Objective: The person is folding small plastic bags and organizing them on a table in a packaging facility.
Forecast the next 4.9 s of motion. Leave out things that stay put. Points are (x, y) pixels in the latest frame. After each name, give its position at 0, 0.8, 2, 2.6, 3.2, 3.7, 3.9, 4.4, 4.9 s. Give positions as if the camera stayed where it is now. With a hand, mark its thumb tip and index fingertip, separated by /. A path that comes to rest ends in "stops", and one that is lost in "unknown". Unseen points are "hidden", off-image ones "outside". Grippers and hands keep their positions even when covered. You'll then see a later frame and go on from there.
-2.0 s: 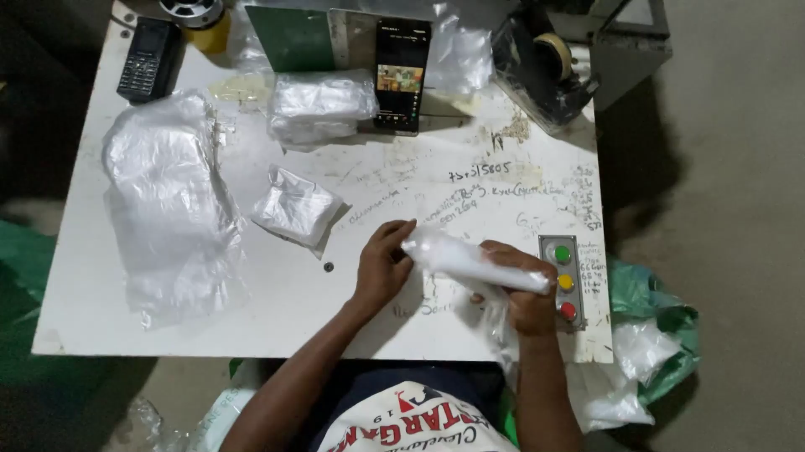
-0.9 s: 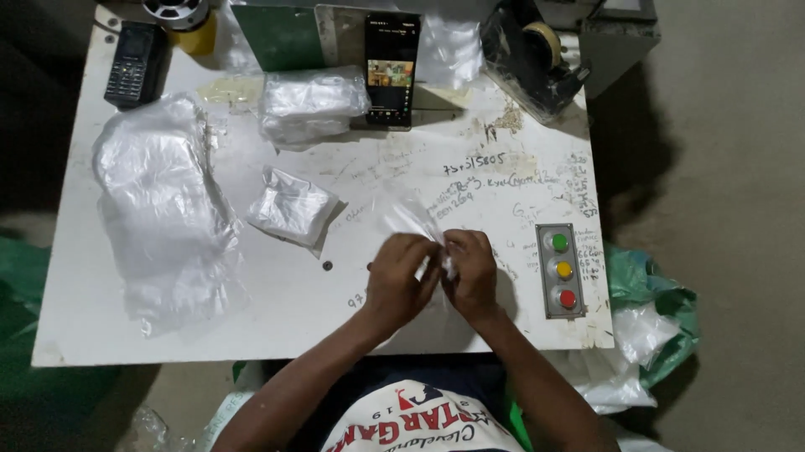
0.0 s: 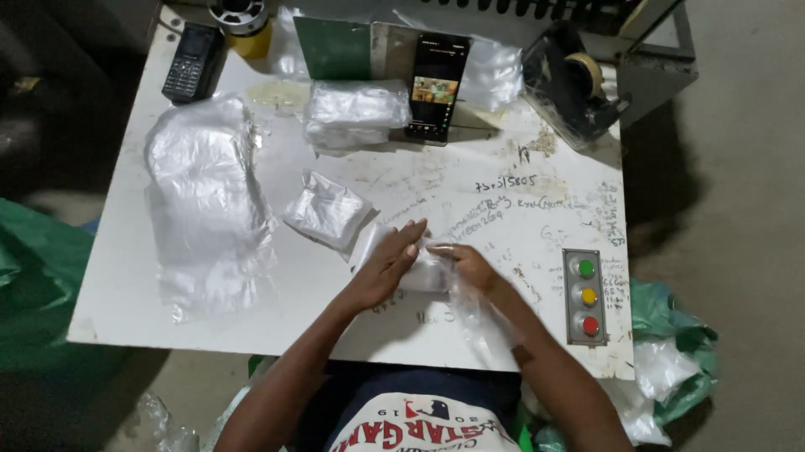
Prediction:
folded bundle of clear plastic bags: (409, 264) (419, 258) (428, 328) (415, 304) (430, 330) (428, 330) (425, 325) (403, 244) (411, 237)
loose clear plastic bag: (482, 324) (543, 227) stops
left hand: (416, 245)/(428, 223) (405, 270)/(403, 234) (415, 298)/(419, 285) (396, 283)/(384, 250) (415, 312)/(411, 303) (416, 303)/(408, 292) (413, 304)/(404, 311) (408, 270)/(406, 260) (418, 260)/(414, 253)
right hand: (450, 278)/(423, 252) (380, 251)/(396, 207) (444, 291)/(438, 286) (427, 324)/(413, 309) (430, 303)/(432, 299) (429, 302)/(437, 297) (467, 286)/(465, 288) (606, 77)/(596, 107) (633, 149)/(621, 154)

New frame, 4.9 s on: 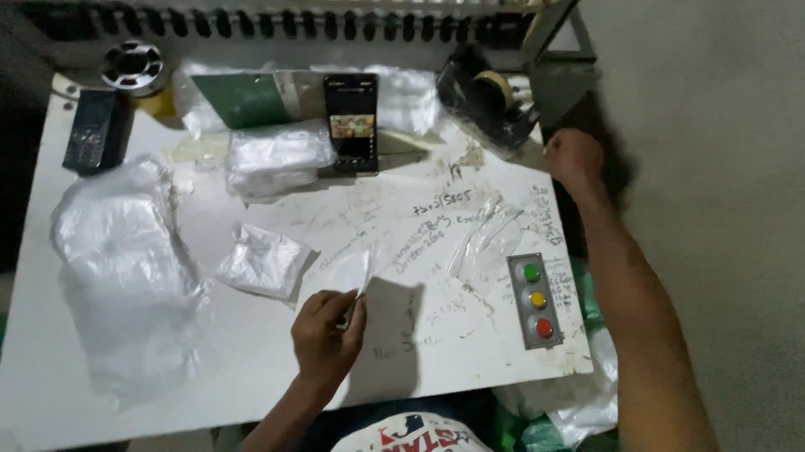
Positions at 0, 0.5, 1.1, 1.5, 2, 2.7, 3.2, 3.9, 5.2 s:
folded bundle of clear plastic bags: (351, 277) (385, 283) (247, 276) (496, 264) hidden hidden hidden hidden hidden
folded packet of plastic bags: (265, 261) (265, 261) (250, 287) (499, 276) hidden hidden hidden hidden hidden
bundle of clear plastic bags: (208, 100) (208, 100) (208, 100) (208, 100) (208, 100) (223, 88) (168, 92) (370, 321) (349, 273)
bundle of clear plastic bags: (407, 100) (407, 100) (407, 100) (407, 100) (407, 100) (402, 84) (417, 114) (455, 212) (455, 212)
left hand: (362, 300)/(356, 293) (376, 300)/(376, 303) (219, 305)/(228, 290) (338, 302)/(338, 288) (275, 272)/(264, 249) (186, 45)/(209, 62) (179, 106)/(150, 102) (331, 298)/(334, 317) (311, 290)/(305, 282)
right hand: (555, 150)/(546, 156) (384, 286)/(400, 298) (258, 295)/(266, 239) (478, 278)/(498, 264) (667, 341)/(678, 349) (391, 89)/(420, 85) (441, 140)/(434, 112) (345, 318)/(388, 279) (342, 286)/(345, 272)

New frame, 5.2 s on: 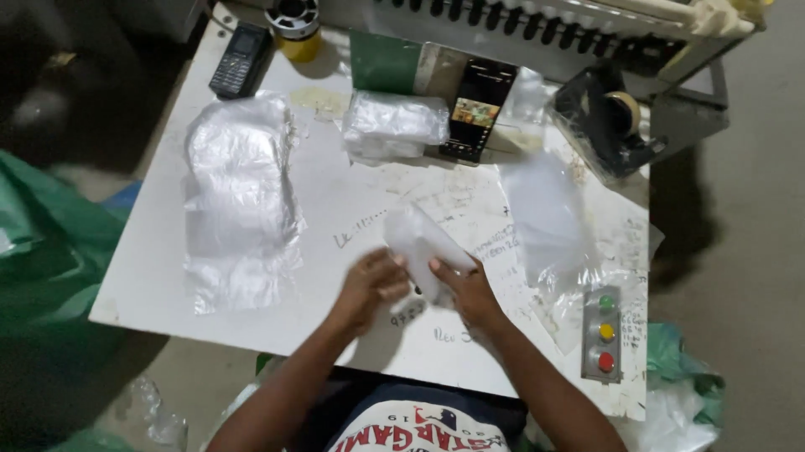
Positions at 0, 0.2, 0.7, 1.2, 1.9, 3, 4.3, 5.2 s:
bundle of clear plastic bags: (428, 251) (422, 283) (445, 301) (581, 292) (499, 298) (493, 254) (411, 267) (417, 266)
single clear plastic wrapper bag: hidden hidden (259, 284) (432, 295) (450, 301) (464, 230) (411, 267) (416, 266)
left hand: (404, 254)/(388, 248) (410, 272)/(406, 267) (228, 270)/(221, 269) (410, 262)/(411, 273) (428, 278)/(421, 276) (463, 266)/(463, 266) (400, 313)/(402, 276) (447, 282)/(445, 281)
right hand: (427, 261)/(429, 249) (424, 304)/(446, 262) (449, 305)/(456, 284) (578, 296)/(592, 287) (501, 306)/(494, 281) (498, 272)/(500, 251) (477, 226)/(470, 225) (492, 281)/(506, 231)

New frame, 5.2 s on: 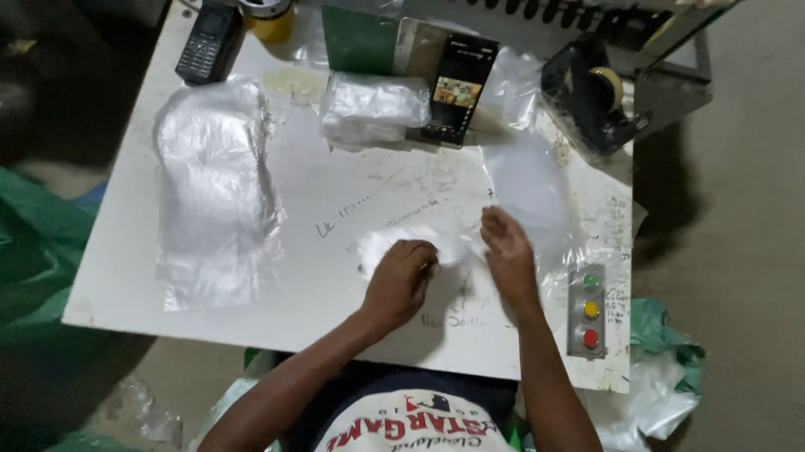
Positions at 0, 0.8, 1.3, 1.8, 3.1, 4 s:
bundle of clear plastic bags: (405, 251) (425, 327) (426, 332) (421, 291) (430, 280) (367, 199)
bundle of clear plastic bags: (528, 201) (528, 201) (528, 201) (528, 201) (528, 201) (465, 211)
single clear plastic wrapper bag: (405, 251) (425, 330) (423, 336) (414, 294) (426, 281) hidden
left hand: (436, 266)/(434, 265) (423, 311)/(416, 289) (424, 325)/(419, 307) (411, 285)/(411, 287) (428, 260)/(427, 262) (486, 222)/(464, 206)
right hand: (481, 263)/(494, 212) (445, 299)/(436, 291) (438, 319)/(446, 322) (584, 193)/(560, 198) (428, 269)/(434, 293) (464, 240)/(475, 211)

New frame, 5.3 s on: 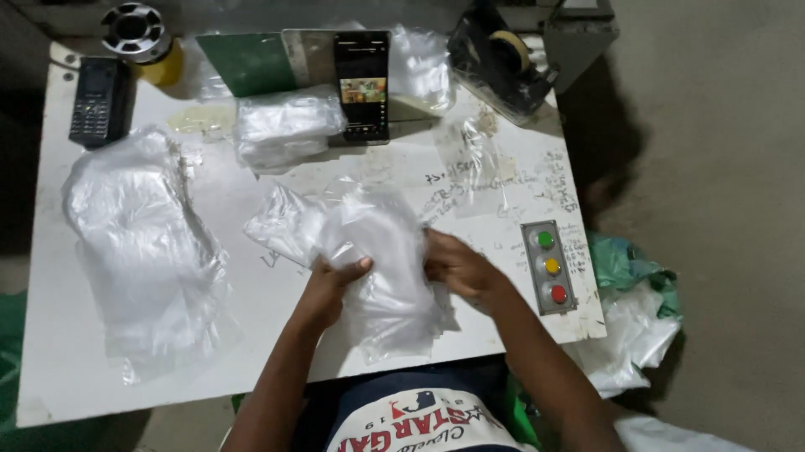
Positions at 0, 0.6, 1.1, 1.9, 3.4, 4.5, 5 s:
bundle of clear plastic bags: (381, 270) (395, 289) (400, 279) (414, 258) (442, 256) (455, 278) (471, 272)
single clear plastic wrapper bag: hidden hidden hidden hidden (195, 327) (398, 298) (436, 285)
left hand: (383, 253)/(373, 251) (393, 281)/(384, 276) (395, 270)/(384, 266) (392, 290)/(392, 282) (169, 317)/(137, 324) (378, 252)/(376, 253) (419, 275)/(401, 279)
right hand: (413, 243)/(400, 229) (448, 205)/(470, 173) (442, 258)/(429, 258) (450, 293)/(449, 305) (439, 269)/(454, 238) (450, 291)/(443, 269) (473, 272)/(470, 266)

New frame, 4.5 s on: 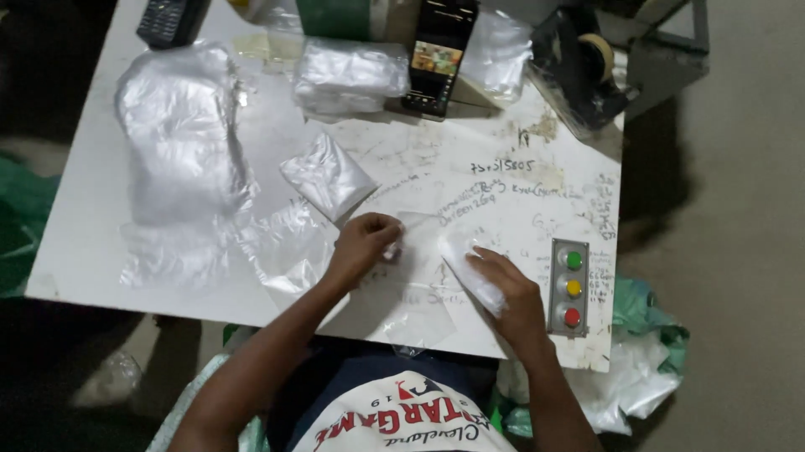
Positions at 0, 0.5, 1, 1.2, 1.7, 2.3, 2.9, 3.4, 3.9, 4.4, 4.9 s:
bundle of clear plastic bags: (474, 272) (492, 271) (496, 245) (479, 235) (467, 225) (435, 249) (440, 249) (456, 243) (459, 224) (423, 267) (422, 286)
single clear plastic wrapper bag: (413, 276) (453, 274) (474, 239) (463, 209) (467, 225) (435, 249) (440, 249) (456, 243) (459, 224) (423, 267) (422, 286)
left hand: (405, 226)/(402, 227) (439, 260)/(421, 259) (450, 237)/(453, 235) (487, 245)/(489, 234) (485, 286)/(486, 283) (444, 252)/(443, 218) (428, 251)/(425, 206) (449, 245)/(450, 244) (437, 222)/(444, 227) (399, 244)/(394, 215) (423, 254)/(424, 250)
right hand: (466, 284)/(465, 260) (494, 271)/(492, 265) (487, 250)/(502, 240) (479, 254)/(500, 235) (480, 241)/(468, 242) (480, 220)/(467, 225) (384, 227)/(406, 179) (449, 296)/(455, 295) (502, 259)/(529, 221) (428, 256)/(442, 220) (436, 251)/(433, 243)

